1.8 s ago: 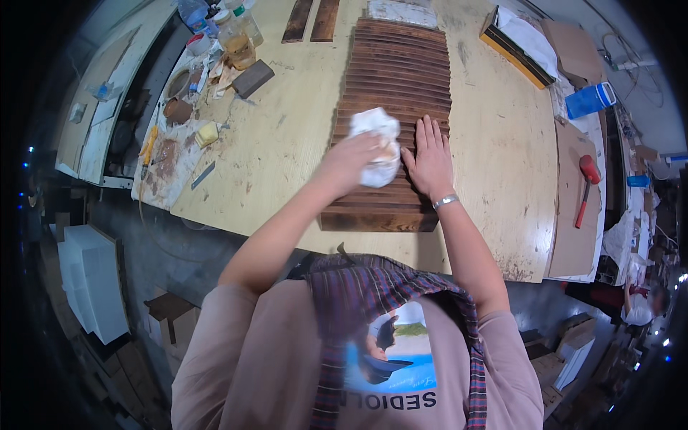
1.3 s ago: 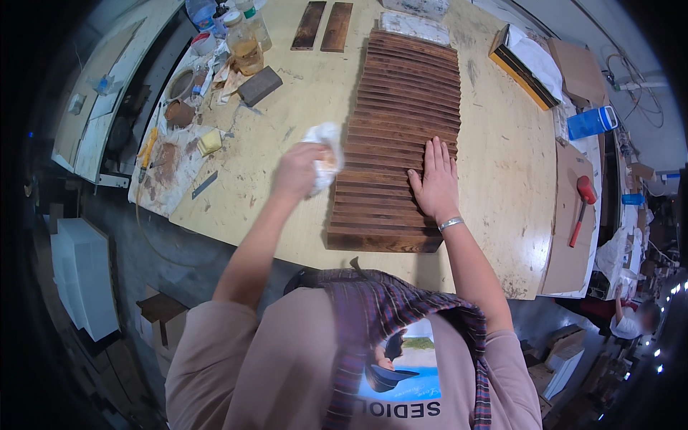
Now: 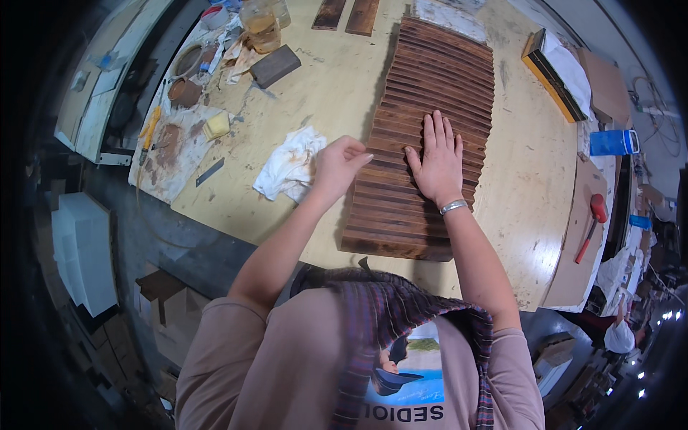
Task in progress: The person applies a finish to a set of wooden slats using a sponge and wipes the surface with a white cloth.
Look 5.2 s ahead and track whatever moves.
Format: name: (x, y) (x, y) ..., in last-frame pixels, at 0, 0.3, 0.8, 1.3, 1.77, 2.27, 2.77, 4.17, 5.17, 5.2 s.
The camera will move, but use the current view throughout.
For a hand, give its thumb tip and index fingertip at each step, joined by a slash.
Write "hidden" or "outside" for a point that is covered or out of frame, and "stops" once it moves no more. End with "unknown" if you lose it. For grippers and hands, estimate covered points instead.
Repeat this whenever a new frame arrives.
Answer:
yellow sponge: (217, 126) (217, 126) (243, 116) (387, 155) (360, 143) (377, 130) (396, 140) (407, 111) (382, 66) (371, 62)
left hand: (367, 157)/(362, 152) (275, 134)/(274, 124) (253, 126)/(239, 105) (376, 167)/(386, 143) (355, 158)/(357, 132) (370, 143)/(375, 117) (379, 143)/(384, 120) (386, 111)/(408, 104) (361, 74)/(375, 56) (351, 69)/(363, 51)
right hand: (408, 148)/(430, 115) (412, 149)/(433, 116) (410, 148)/(431, 115) (427, 144)/(445, 118) (425, 141)/(444, 115) unknown

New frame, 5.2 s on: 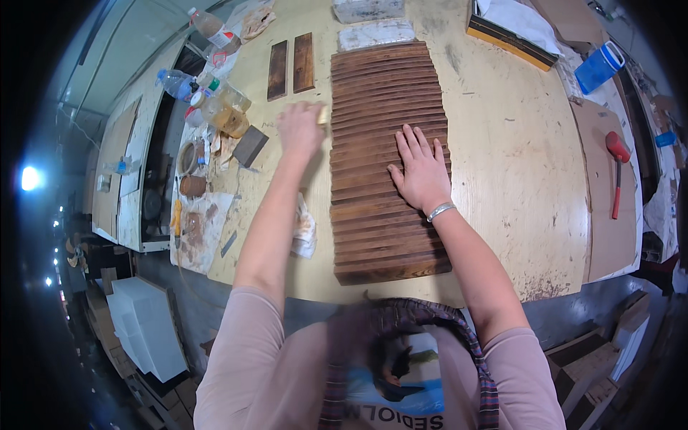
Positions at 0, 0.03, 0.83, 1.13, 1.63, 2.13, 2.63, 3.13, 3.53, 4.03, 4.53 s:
stained white cloth: (302, 227) (302, 227) (302, 227) (302, 227) (302, 227) (321, 159) (355, 134) (373, 122) (370, 162) (321, 172) (299, 219)
yellow sponge: (320, 115) (312, 115) (344, 141) (318, 157) (220, 210) stops
left hand: (318, 125)/(322, 105) (308, 125)/(311, 105) (333, 149)/(345, 128) (316, 166)/(320, 145) (227, 205)/(216, 200) (313, 171)/(325, 155) (348, 143)/(362, 135) (360, 131)/(377, 122) (354, 167)/(370, 160) (310, 176)/(315, 160) (290, 228)/(303, 218)
right hand: (392, 165)/(401, 132) (392, 165)/(401, 132) (395, 163)/(404, 130) (397, 162)/(404, 128) (405, 160)/(409, 127) (401, 162)/(407, 130) (395, 164)/(403, 131) unknown

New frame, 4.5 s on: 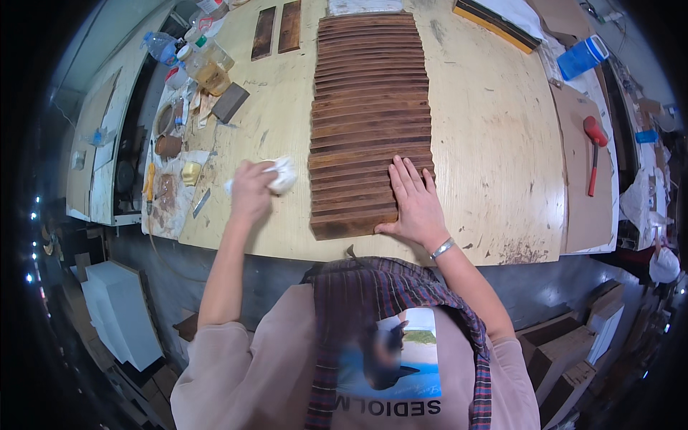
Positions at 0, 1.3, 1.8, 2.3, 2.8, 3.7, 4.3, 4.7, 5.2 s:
stained white cloth: (275, 175) (379, 153) (384, 186) (298, 175) (275, 174) (245, 177) stops
set of brown wooden slats: (371, 124) (371, 124) (371, 124) (371, 124) (371, 124) (379, 111) (382, 115) (377, 132) (363, 127)
left hand: (266, 183)/(279, 173) (353, 172)/(377, 159) (369, 208)/(385, 192) (281, 197)/(289, 179) (310, 164)/(311, 152) (320, 39)/(316, 32) (321, 55)/(317, 53) (292, 163)/(284, 169) (385, 225)/(399, 231)
right hand: (379, 230)/(394, 164) (397, 220)/(437, 164) (399, 214)/(437, 162) (400, 216)/(438, 162) (392, 240)/(399, 231) (392, 210)/(396, 220) (422, 186)/(422, 191) (454, 125)/(475, 136) (361, 59)/(367, 49)

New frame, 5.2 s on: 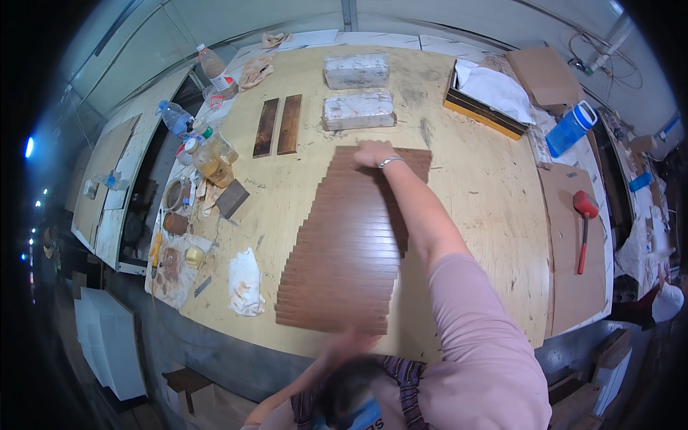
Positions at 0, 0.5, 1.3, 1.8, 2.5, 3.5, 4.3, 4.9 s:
set of brown wooden slats: (349, 239) (355, 231) (357, 212) (356, 220) (353, 223) (356, 229) (351, 234) (352, 234)
left hand: (365, 329)/(379, 332) (296, 211)/(302, 207) (306, 146)/(300, 143) (317, 193)/(302, 176) (294, 249)/(290, 233) (335, 223)/(322, 193) (277, 279)/(277, 263) (302, 285)/(295, 267)
right hand: (352, 166)/(360, 152) (399, 138)/(404, 128) (402, 122)/(407, 125) (407, 188)/(408, 180) (415, 228)/(425, 214) (389, 208)/(403, 182) (413, 262)/(426, 241) (397, 293)/(409, 269)

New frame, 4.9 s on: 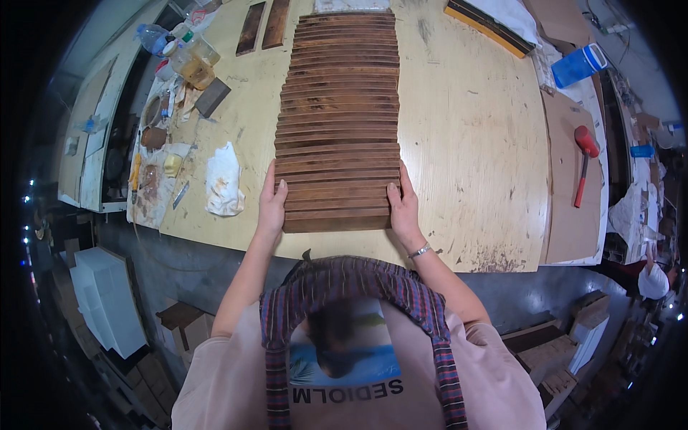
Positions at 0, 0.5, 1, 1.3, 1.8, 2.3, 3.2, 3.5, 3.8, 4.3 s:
dark grey sanding block: (212, 98) (212, 98) (212, 98) (212, 98) (212, 98) (220, 93) (403, 122) (395, 35) (396, 18) (397, 146)
left hand: (283, 178)/(276, 161) (278, 107)/(291, 100) (286, 93)/(285, 87) (296, 91)/(286, 87) (196, 186)/(192, 178) (223, 110)/(214, 94) (368, 132)/(396, 129) (373, 40)/(392, 30) (380, 23)/(391, 12) (378, 181)/(396, 164)
right hand: (388, 186)/(401, 163) (379, 104)/(396, 92) (386, 84)/(398, 75) (396, 84)/(409, 76) (366, 134)/(376, 98) (393, 130)/(422, 112) (360, 234)/(397, 198) (357, 236)/(395, 202) (356, 235)/(396, 202) (366, 231)/(399, 197)

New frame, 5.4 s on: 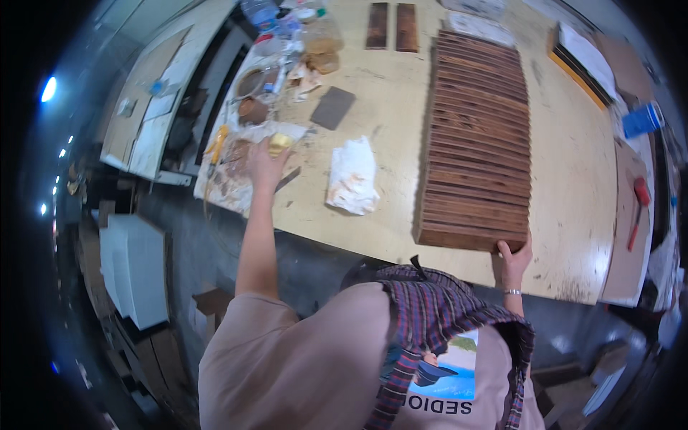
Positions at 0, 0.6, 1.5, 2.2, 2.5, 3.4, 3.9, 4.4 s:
yellow sponge: (279, 143) (528, 211) (525, 195) (486, 172) (467, 173) (510, 219) (522, 231) (475, 226)
left hand: (279, 152)/(264, 142) (509, 218)/(525, 197) (508, 199)/(526, 183) (474, 179)/(490, 161) (458, 176)/(470, 156) (493, 223)/(514, 206) (507, 236)/(524, 221) (460, 233)/(480, 212)
right hand: (499, 241)/(521, 224) (484, 243)/(513, 204) stops

